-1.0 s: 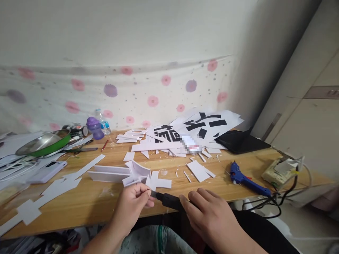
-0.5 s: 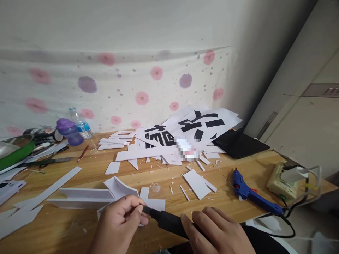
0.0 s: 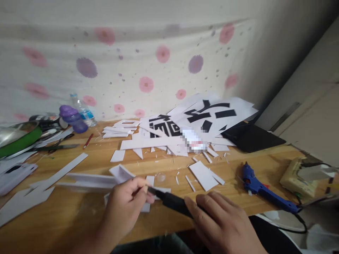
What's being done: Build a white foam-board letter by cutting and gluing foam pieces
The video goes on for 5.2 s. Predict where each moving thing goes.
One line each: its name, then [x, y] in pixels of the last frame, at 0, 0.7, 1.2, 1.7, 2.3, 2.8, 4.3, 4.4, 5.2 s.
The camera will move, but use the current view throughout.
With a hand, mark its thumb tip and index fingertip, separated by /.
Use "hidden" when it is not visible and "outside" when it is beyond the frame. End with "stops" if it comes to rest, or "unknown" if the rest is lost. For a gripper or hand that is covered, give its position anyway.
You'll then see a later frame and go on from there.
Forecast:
black utility knife: [177, 204] outside outside outside [204, 243] [198, 214] [181, 186] stops
white foam-board letter assembly: [114, 181] [114, 181] [114, 181] [114, 181] [114, 181] [127, 188] [126, 186] [127, 186] [125, 184]
white rectangular foam piece: [203, 176] [203, 176] [203, 176] [203, 176] [203, 176] [203, 176] [203, 169] [202, 168] [193, 164]
left hand: [148, 187]/[151, 191] [122, 226]/[127, 234] outside outside outside [118, 212]/[141, 177] [133, 191]/[140, 176] [133, 191]/[140, 176] [130, 187]/[138, 174]
right hand: [197, 211]/[187, 202] outside/[185, 244] outside outside [214, 251]/[206, 219] [205, 221]/[202, 203] [208, 176]/[204, 160] [207, 173]/[203, 162] [191, 146]/[197, 134]

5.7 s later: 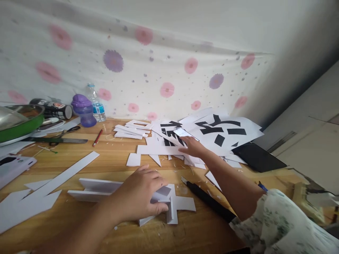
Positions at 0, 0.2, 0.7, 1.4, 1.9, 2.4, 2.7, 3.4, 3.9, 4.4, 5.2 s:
white foam-board letter assembly: [148, 195] [148, 198] [151, 195] [152, 193] [149, 194] [148, 194] [155, 205] [151, 178] [147, 173] stops
long white foam strip: [177, 150] [180, 152] [217, 147] [220, 193] [221, 190] [221, 199] [219, 201] [231, 190] [201, 171] [194, 176] [192, 171]
left hand: [166, 209]/[169, 189] [166, 213]/[168, 189] [161, 205]/[166, 186] [155, 196]/[160, 185] [146, 208]/[165, 180] [144, 206]/[141, 204] [146, 217]/[145, 219] [143, 169]/[147, 167] [152, 189]/[151, 192] [152, 192]/[152, 194] [153, 191]/[152, 193]
right hand: [180, 149]/[180, 140] [182, 159]/[178, 147] [215, 159]/[218, 140] [228, 203]/[230, 186] [222, 193]/[228, 188] [229, 201]/[232, 197] [246, 206]/[240, 206] [236, 195]/[215, 190] [201, 172]/[186, 169] [195, 176]/[181, 172] [193, 172]/[182, 169]

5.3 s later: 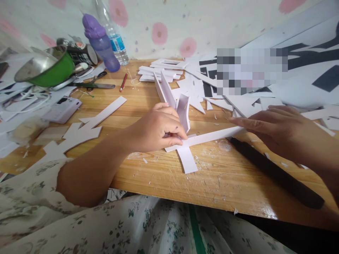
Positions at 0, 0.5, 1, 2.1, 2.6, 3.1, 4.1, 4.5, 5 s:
black utility knife: [273, 171] [273, 171] [266, 164] [214, 130] hidden hidden [227, 219] [229, 188] [235, 181]
long white foam strip: [247, 128] [248, 125] [284, 125] [267, 131] [257, 133] [259, 131] [249, 131] stops
left hand: [185, 142]/[182, 143] [185, 140]/[171, 144] [184, 138]/[168, 145] [172, 142]/[168, 148] [173, 141]/[167, 149] [172, 138]/[162, 147] [171, 140]/[159, 146] stops
right hand: [250, 127]/[231, 122] [246, 124]/[228, 120] [262, 165]/[252, 142] [208, 144]/[196, 134] unknown

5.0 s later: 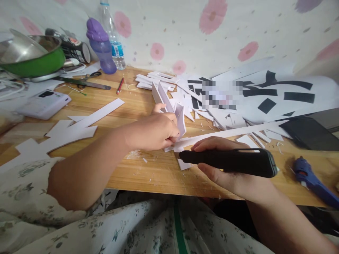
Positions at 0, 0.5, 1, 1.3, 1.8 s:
black utility knife: [229, 160] [224, 160] [222, 165] [225, 168] [249, 171]
right hand: [201, 163]/[197, 154] [196, 162]/[193, 155] [196, 165]/[189, 159] [197, 167]/[188, 160] [207, 168]/[195, 160]

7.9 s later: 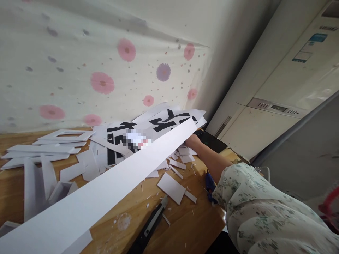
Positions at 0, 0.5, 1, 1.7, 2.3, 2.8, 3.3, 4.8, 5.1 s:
long white foam strip: [122, 180] [123, 184] [127, 198] outside outside outside [139, 233] [152, 194] [152, 194]
black tablet in a case: [211, 142] [211, 142] [211, 142] [211, 142] [211, 142] [211, 142] [211, 142] hidden [222, 128]

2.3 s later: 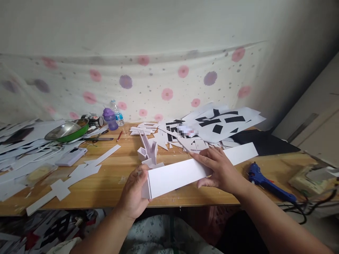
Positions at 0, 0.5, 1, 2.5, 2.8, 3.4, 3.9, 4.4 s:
long white foam strip: [201, 168] [197, 163] [193, 157] [197, 161] stops
black tablet in a case: [266, 142] [266, 142] [266, 142] hidden [287, 126] [257, 136] [233, 154] [245, 167]
small white foam offcut: hidden hidden [129, 167] hidden [120, 175] stops
left hand: [147, 169]/[147, 179] [147, 162]/[142, 168] [134, 154]/[131, 161] unknown
right hand: [196, 186]/[189, 153] [189, 180]/[186, 151] [184, 174]/[184, 147] unknown

